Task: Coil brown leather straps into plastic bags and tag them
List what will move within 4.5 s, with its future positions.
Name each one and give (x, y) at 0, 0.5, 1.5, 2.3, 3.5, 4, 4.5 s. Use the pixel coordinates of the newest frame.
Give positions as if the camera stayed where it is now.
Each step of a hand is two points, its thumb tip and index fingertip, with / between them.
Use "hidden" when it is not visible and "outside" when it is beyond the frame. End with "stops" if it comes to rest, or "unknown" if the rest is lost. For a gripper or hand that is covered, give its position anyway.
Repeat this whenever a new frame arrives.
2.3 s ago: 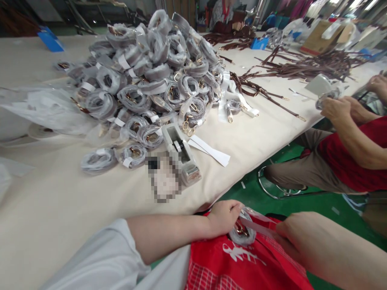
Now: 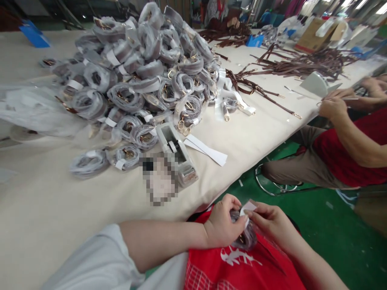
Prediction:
coiled strap in plastic bag: (243, 231) (244, 234) (248, 237) (245, 234) (244, 236) (243, 223) (244, 227)
white paper strip: (247, 209) (247, 210) (248, 221) (244, 217) (246, 225) (243, 222) (244, 213)
piece of clear tape: hidden hidden hidden hidden hidden (180, 168) (223, 172)
left hand: (245, 218)/(239, 207) (248, 223)/(242, 209) (249, 230)/(247, 225) (245, 226)/(244, 212) (247, 228)/(249, 220) (242, 222)/(246, 219) (243, 211)/(244, 205)
right hand: (244, 215)/(248, 223) (246, 218)/(247, 219) (249, 218)/(255, 224) (251, 223)/(245, 224) (224, 175)/(216, 173) (183, 172)/(187, 174) (224, 174)/(225, 176)

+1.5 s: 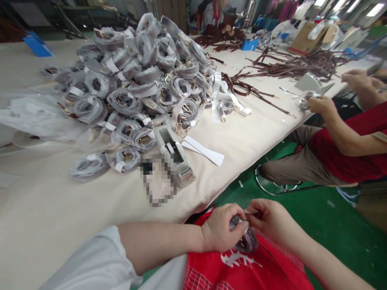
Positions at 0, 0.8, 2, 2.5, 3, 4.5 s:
coiled strap in plastic bag: (244, 234) (243, 232) (242, 235) (240, 221) (241, 225) (234, 207)
white paper strip: (245, 219) (241, 215) (243, 223) (241, 220) (241, 211) (235, 197)
piece of clear tape: hidden hidden hidden (177, 169) (218, 172) hidden
left hand: (246, 227)/(244, 223) (242, 225)/(241, 211) (244, 226)/(246, 219) (239, 220)/(243, 217) (240, 210)/(241, 203) (232, 193)/(233, 189)
right hand: (246, 216)/(252, 222) (247, 222)/(243, 222) (219, 174)/(212, 173) (179, 172)/(184, 174) (220, 173)/(221, 176) (239, 201)/(239, 214)

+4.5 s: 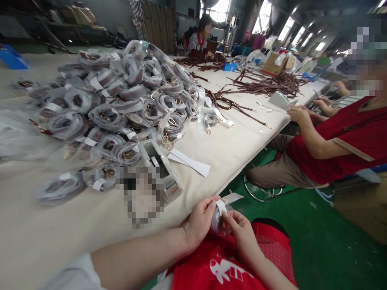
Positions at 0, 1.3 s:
white paper strip: (221, 207) (228, 215)
left hand: (218, 204)/(219, 199) (227, 224)/(230, 209)
right hand: (224, 211)/(225, 224) (220, 220)/(221, 223)

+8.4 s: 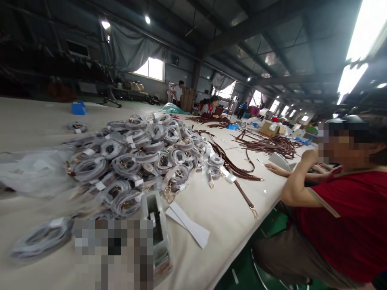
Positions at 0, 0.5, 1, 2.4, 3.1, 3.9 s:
brown leather strap with buckle: (243, 193) (239, 190) (252, 221) (231, 254) (274, 250) (294, 251)

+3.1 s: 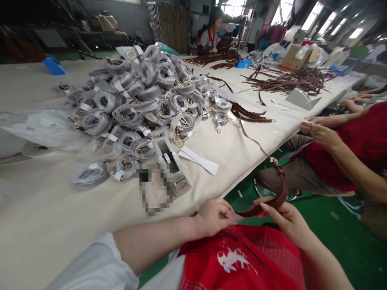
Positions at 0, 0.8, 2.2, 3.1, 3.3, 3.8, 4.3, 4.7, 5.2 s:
brown leather strap with buckle: (277, 167) (299, 163) (248, 178) (241, 182) (250, 176) (248, 181) (256, 183) (250, 185) (239, 187)
left hand: (236, 224)/(234, 224) (232, 226)/(228, 228) (232, 205)/(228, 220) (234, 206)/(230, 227) (232, 205)/(234, 222) (233, 205)/(234, 220) (236, 211)/(231, 229) (234, 209)/(228, 225) (231, 204)/(233, 220)
right hand: (260, 207)/(254, 210) (308, 211)/(297, 208) (237, 212)/(231, 198) (247, 184)/(232, 186) (252, 186)/(245, 183) (247, 192)/(244, 188) (256, 198)/(254, 193) (250, 199)/(249, 196) (239, 204)/(238, 201)

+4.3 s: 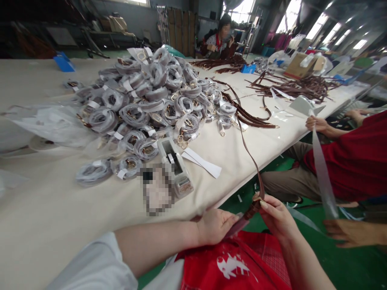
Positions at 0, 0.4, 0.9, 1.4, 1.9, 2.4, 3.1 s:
brown leather strap with buckle: (261, 188) (255, 190) (244, 192) (250, 184) (256, 189) stops
clear plastic sleeve: (238, 226) (237, 221) (233, 217) (232, 213) (233, 216) (232, 212) (231, 218)
left hand: (239, 216)/(234, 235) (237, 214)/(230, 230) (234, 209)/(235, 225) (240, 222)/(236, 222) (242, 224)/(239, 224) (240, 219)/(237, 224) (243, 228)/(240, 226)
right hand: (260, 204)/(258, 198) (254, 204)/(253, 201) (242, 209)/(241, 206) (247, 190)/(240, 192) (248, 197)/(242, 197) (239, 206)/(238, 202) (245, 202)/(240, 205)

